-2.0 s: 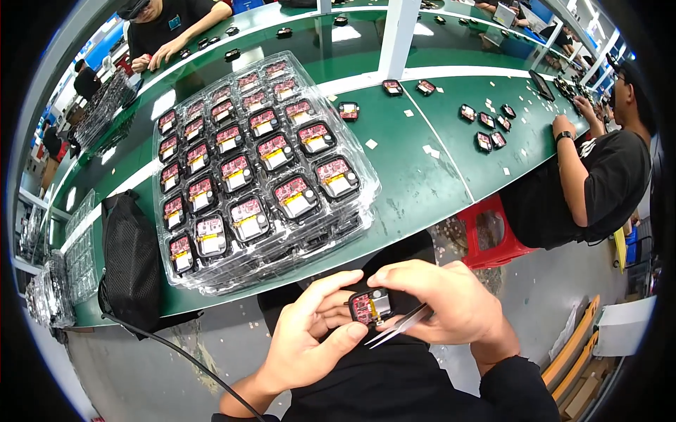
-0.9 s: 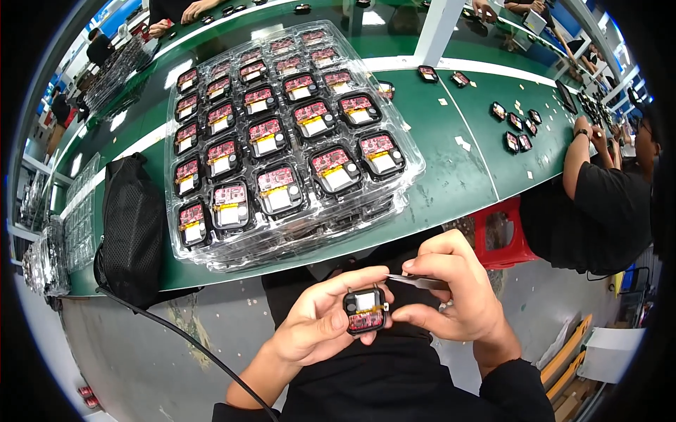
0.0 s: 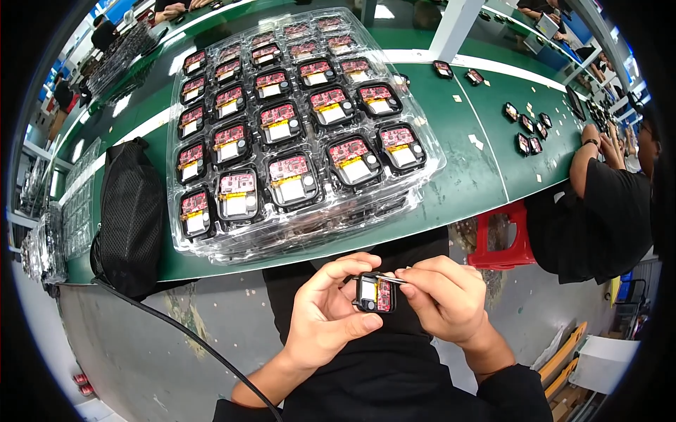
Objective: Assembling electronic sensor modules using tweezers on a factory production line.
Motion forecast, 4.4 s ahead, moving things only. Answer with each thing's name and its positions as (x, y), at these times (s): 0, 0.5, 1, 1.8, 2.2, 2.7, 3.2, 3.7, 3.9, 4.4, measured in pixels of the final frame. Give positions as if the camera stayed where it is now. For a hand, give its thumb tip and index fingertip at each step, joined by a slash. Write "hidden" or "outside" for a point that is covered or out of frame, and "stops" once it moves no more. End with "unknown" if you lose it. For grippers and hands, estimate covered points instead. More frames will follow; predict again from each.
metal tweezers: (393, 280) (387, 277) (386, 279) (464, 156) (464, 161) (528, 137) (535, 109) (516, 113) (533, 110) (526, 93)
black sensor module with red board: (375, 293) (370, 291) (352, 296) (223, 48) (235, 53) (231, 50) (227, 47) stops
black sensor module with red board: (545, 120) (545, 120) (545, 120) (545, 120) (545, 120) (545, 120) hidden hidden hidden (528, 100)
black sensor module with red board: (523, 143) (523, 143) (523, 143) (523, 143) (523, 143) (525, 144) (495, 143) stops
left hand: (380, 324)/(366, 263) (378, 321)/(362, 264) (364, 331)/(338, 274) (239, 46)/(227, 41) (232, 48)/(236, 46) (241, 68)/(246, 36) (377, 336)/(397, 333) (375, 339)/(390, 330) (375, 332)/(389, 324) (382, 332)/(393, 324)
right hand: (400, 288)/(403, 272) (396, 284)/(399, 270) (396, 284)/(396, 269) (466, 160)/(465, 158) (465, 164)/(466, 161) (522, 139)/(530, 137) (536, 111)/(536, 104) (515, 111)/(513, 105) (533, 112)/(533, 106) (520, 106)/(522, 103)

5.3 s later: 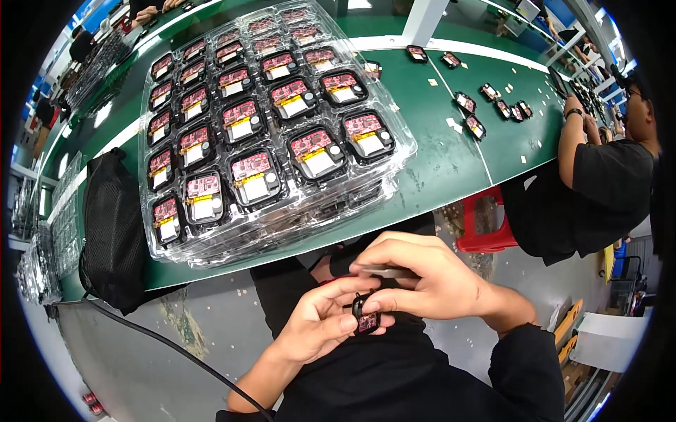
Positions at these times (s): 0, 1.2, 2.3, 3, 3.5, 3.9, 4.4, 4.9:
metal tweezers: (387, 273) (359, 277) (359, 276) (447, 204) (515, 121) (521, 109) (536, 102) (468, 284)
black sensor module with red board: (365, 314) (341, 289) (343, 289) (205, 31) (224, 39) (219, 43) (233, 43) (225, 32)
black sensor module with red board: (525, 109) (525, 109) (525, 109) (525, 109) (525, 109) (517, 108) (534, 103) (424, 245)
left hand: (351, 319)/(374, 279) (348, 314)/(327, 267) (349, 311)/(331, 261) (215, 38)/(206, 26) (227, 42)/(228, 35) (227, 47)/(223, 37) (232, 48)/(233, 38) (339, 266)/(345, 192)
right hand: (368, 304)/(354, 264) (373, 280)/(375, 272) (370, 284)/(374, 271) (442, 206)/(450, 193) (514, 124)/(518, 117) (521, 112)/(521, 108) (535, 107)/(538, 106) (418, 278)/(446, 244)

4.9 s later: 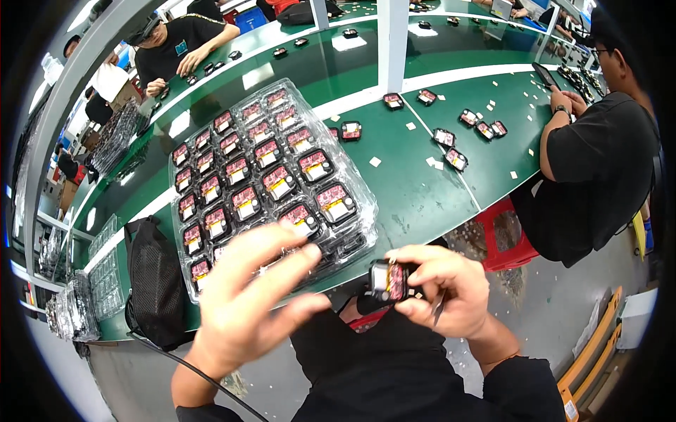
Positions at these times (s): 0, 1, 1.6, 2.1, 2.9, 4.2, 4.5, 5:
metal tweezers: (438, 308) (350, 311) (354, 313) (353, 312) (429, 262) (499, 137) (514, 149) (395, 349)
black sensor module with red board: (389, 281) (338, 324) (343, 326) (341, 324) (282, 321) (248, 110) stops
black sensor module with red board: (499, 129) (499, 129) (499, 129) (499, 129) (499, 129) (500, 137) (511, 151) (365, 327)
left hand: (321, 302)/(311, 251) (347, 345)/(328, 302) (353, 343)/(332, 300) (349, 340)/(332, 301) (301, 347)/(265, 292) (244, 114)/(246, 108) (253, 152)/(258, 127) (342, 331)/(370, 297)
right hand: (394, 307)/(410, 277) (367, 312)/(360, 301) (364, 317)/(362, 306) (367, 314)/(364, 304) (414, 263)/(419, 249) (501, 144)/(501, 135) (502, 156)/(514, 144) (373, 346)/(372, 313)

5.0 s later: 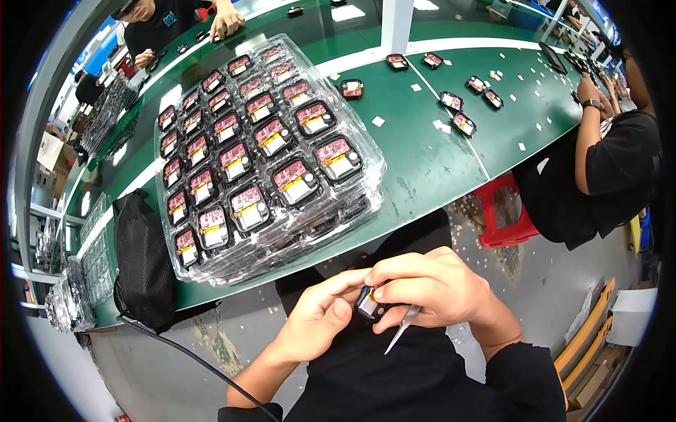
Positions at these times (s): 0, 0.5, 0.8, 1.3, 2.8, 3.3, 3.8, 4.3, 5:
metal tweezers: (402, 327) (378, 309) (374, 301) (352, 284) (349, 281) (349, 279) stops
black sensor module with red board: (371, 303) (347, 301) (339, 293) (334, 294) (332, 291) (335, 289) stops
left hand: (345, 307)/(374, 268) (365, 336)/(338, 277) (353, 321)/(334, 274) (358, 313)/(329, 278) (341, 311)/(325, 269) unknown
right hand: (378, 323)/(379, 286) (350, 334)/(359, 291) (351, 318)/(355, 289) (357, 294)/(357, 279) (362, 286)/(361, 272) (362, 285)/(362, 269) (366, 286)/(365, 272) stops

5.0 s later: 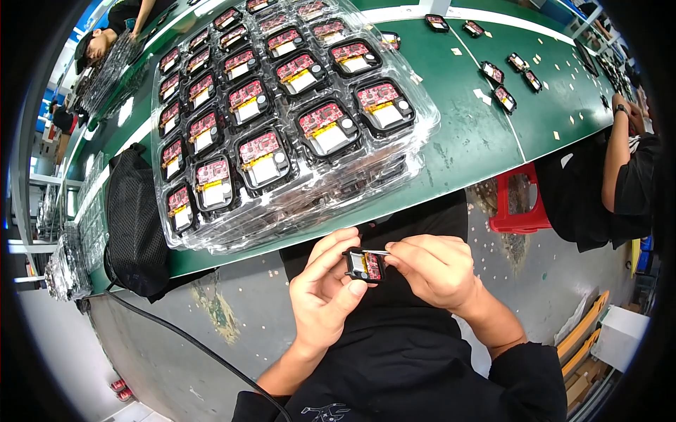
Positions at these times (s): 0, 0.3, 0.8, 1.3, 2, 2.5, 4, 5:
metal tweezers: (376, 252) (377, 251) (376, 253) (379, 253) (448, 214) (513, 114) (396, 254) (381, 255)
black sensor module with red board: (364, 265) (366, 265) (357, 263) (364, 266) (251, 1) (269, 23) (272, 18) (272, 18)
black sensor module with red board: (505, 99) (505, 99) (505, 99) (505, 99) (505, 99) (506, 98) (349, 258) (365, 265)
left hand: (362, 282)/(352, 236) (368, 283)/(357, 237) (358, 281)/(345, 233) (364, 290)/(348, 236) (271, 23)/(254, 11) (278, 35)/(276, 27) (333, 270)/(344, 227) (358, 287)/(347, 238)
right hand: (389, 259)/(392, 247) (389, 262)/(392, 247) (391, 262)/(391, 247) (389, 261)/(395, 245) (450, 221)/(459, 211) (506, 112)/(518, 102) (395, 266)/(396, 239) (391, 261)/(395, 251)

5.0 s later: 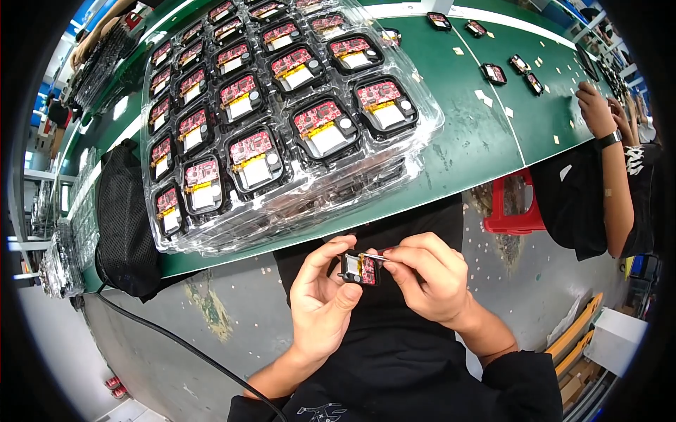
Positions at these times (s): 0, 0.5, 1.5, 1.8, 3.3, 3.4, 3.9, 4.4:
metal tweezers: (376, 257) (374, 257) (498, 188) (511, 102) (407, 254) (404, 259) (405, 251) (386, 254)
black sensor module with red board: (360, 269) (363, 270) (325, 17) (336, 19) stops
black sensor module with red board: (493, 74) (493, 74) (493, 74) (493, 74) (369, 259) (368, 262) (365, 264) (369, 267)
left hand: (353, 292)/(341, 240) (367, 292)/(345, 242) (337, 33)/(316, 20) (331, 30)/(324, 24) (387, 296)/(357, 232) (388, 297)/(359, 236) (380, 296)/(352, 235) (384, 299)/(358, 240)
right hand: (386, 264)/(391, 254) (387, 265)/(391, 253) (491, 189)/(499, 180) (501, 102)/(512, 94) (404, 268)/(405, 239) (403, 271)/(404, 247) (403, 261)/(407, 244) (407, 258)/(400, 252)

